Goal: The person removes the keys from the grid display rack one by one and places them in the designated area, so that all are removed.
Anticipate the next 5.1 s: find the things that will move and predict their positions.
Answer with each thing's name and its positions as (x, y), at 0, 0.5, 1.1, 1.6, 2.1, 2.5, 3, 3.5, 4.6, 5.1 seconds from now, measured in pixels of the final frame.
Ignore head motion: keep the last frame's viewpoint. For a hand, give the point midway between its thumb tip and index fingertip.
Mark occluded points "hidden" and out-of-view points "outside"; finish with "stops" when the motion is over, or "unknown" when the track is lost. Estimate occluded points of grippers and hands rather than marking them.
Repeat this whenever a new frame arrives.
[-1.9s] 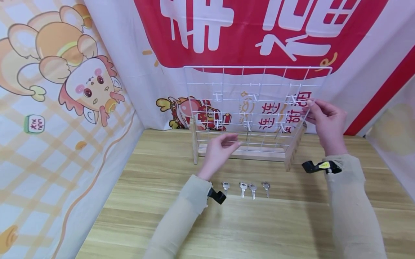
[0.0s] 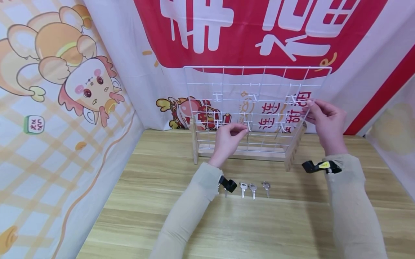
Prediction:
silver key: (247, 137) (246, 138) (246, 139) (246, 142) (242, 149) (238, 153) (229, 161) (217, 171) (212, 188) (212, 187)
left hand: (244, 129) (244, 130) (243, 131) (242, 135) (236, 141) (233, 145) (223, 153) (214, 163) (210, 180) (210, 180)

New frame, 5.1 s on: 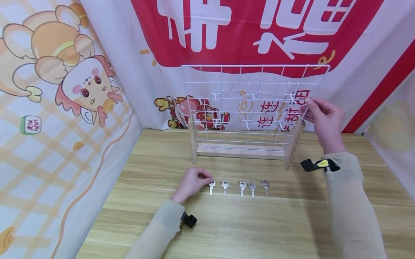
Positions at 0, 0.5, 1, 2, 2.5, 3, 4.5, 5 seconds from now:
silver key: (276, 133) (276, 133) (276, 133) (276, 133) (277, 132) (278, 132) (281, 137) (283, 137)
left hand: (209, 179) (209, 178) (206, 165) (265, 141) (274, 129) (276, 127) stops

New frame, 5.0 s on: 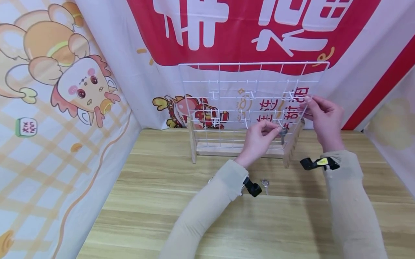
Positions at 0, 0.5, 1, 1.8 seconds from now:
silver key: (283, 135) (268, 135) (219, 152) (200, 185)
left hand: (276, 129) (260, 129) (213, 147) (197, 178)

